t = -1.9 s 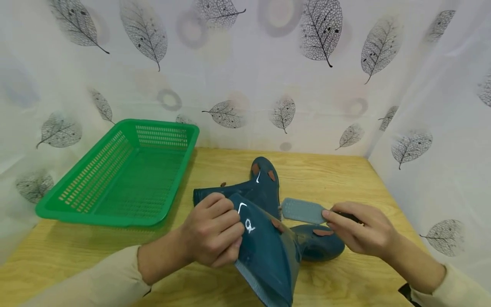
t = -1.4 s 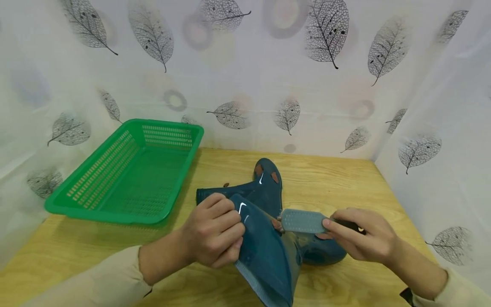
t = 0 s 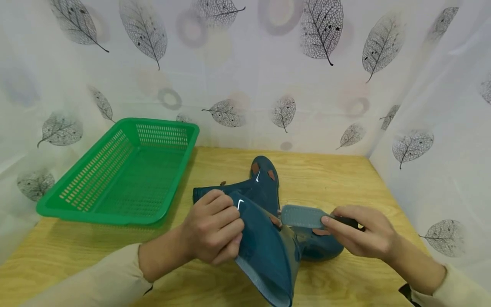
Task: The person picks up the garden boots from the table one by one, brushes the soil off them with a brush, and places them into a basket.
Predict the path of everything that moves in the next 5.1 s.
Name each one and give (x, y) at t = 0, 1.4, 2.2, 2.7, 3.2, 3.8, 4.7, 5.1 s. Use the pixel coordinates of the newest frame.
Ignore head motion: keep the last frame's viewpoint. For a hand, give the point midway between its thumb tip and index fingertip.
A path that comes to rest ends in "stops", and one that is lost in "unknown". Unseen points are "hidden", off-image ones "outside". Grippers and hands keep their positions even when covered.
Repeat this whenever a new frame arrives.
gray-blue cleaning brush: (317, 219) (316, 220) (310, 209) (317, 203) (334, 220) (346, 229) (346, 213) (355, 236)
right hand: (327, 226) (325, 227) (318, 216) (322, 212) (344, 228) (353, 232) (350, 215) (361, 238)

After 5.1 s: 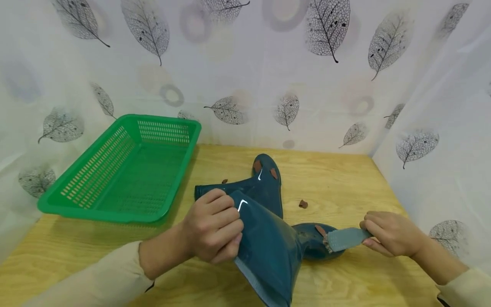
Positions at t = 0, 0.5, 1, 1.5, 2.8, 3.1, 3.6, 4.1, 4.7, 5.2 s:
teal rubber boot: (278, 245) (278, 246) (279, 246) (278, 246) (277, 247) (275, 247) (270, 245) (267, 243) (263, 251) (261, 250)
gray-blue cleaning brush: (358, 236) (363, 225) (354, 223) (348, 225) (340, 203) stops
left hand: (235, 234) (234, 235) (235, 235) (235, 234) (254, 233) (261, 231) (265, 242) (272, 237) (272, 252) (268, 250)
right hand: (364, 238) (370, 230) (361, 229) (356, 228) (347, 214) (349, 215) (347, 214) (344, 212) (345, 210) (348, 214)

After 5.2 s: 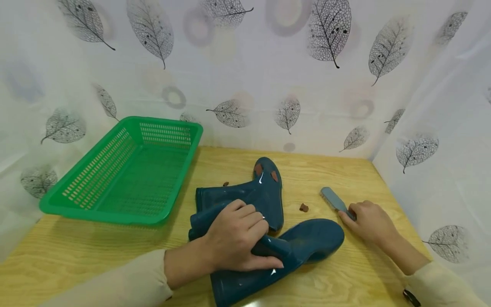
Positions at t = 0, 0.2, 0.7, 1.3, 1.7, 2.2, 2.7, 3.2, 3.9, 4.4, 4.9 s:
teal rubber boot: (263, 252) (261, 245) (252, 224) (238, 210) (213, 185) (155, 161) (137, 160) (121, 155) (106, 164) (100, 167) (98, 177)
gray-blue cleaning brush: (340, 206) (340, 204) (343, 214) stops
left hand: (270, 253) (267, 245) (257, 223) (241, 203) (211, 167) (155, 135) (132, 136) (120, 138) (114, 151) (111, 154) (110, 160)
right hand: (348, 218) (349, 217) (338, 200) (332, 202) (331, 200) (331, 201) stops

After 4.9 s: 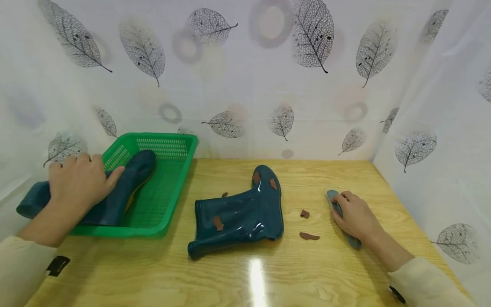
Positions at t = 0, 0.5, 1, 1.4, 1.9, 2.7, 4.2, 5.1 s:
teal rubber boot: (244, 217) (244, 217) (244, 217) (244, 217) (244, 217) (246, 230) stops
gray-blue cleaning brush: (343, 219) (343, 219) (343, 219) (343, 219) (343, 219) (345, 218) (309, 202) (297, 204)
left hand: (107, 175) (151, 169) (216, 205) (253, 230) (256, 236) (260, 256) (269, 242) (268, 243)
right hand: (332, 207) (333, 207) (334, 206) (334, 206) (335, 205) (335, 205) (304, 203) (293, 205)

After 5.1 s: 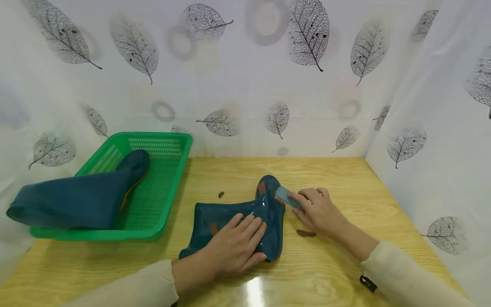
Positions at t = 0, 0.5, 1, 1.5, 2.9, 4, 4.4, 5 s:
gray-blue cleaning brush: (295, 202) (296, 206) (297, 205) (300, 204) (299, 200) (230, 225) stops
left hand: (267, 241) (267, 241) (267, 241) (267, 240) (244, 235) (204, 241) (205, 254) (207, 240)
right hand: (291, 203) (290, 210) (292, 207) (294, 206) (294, 202) (228, 231) (226, 234) (224, 233)

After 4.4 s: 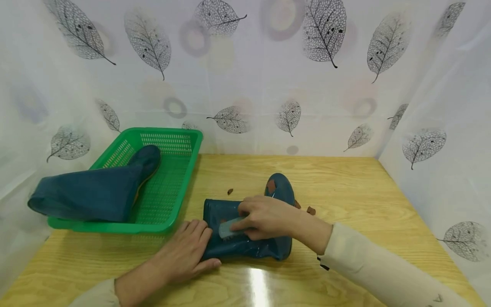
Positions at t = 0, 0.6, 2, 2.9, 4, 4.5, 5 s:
gray-blue cleaning brush: (240, 226) (240, 224) (238, 219) (238, 219) (235, 219) (234, 217) (239, 210)
left hand: (215, 251) (217, 237) stops
right hand: (236, 232) (234, 230) (235, 228) (238, 228) (237, 227) (236, 226) (240, 219)

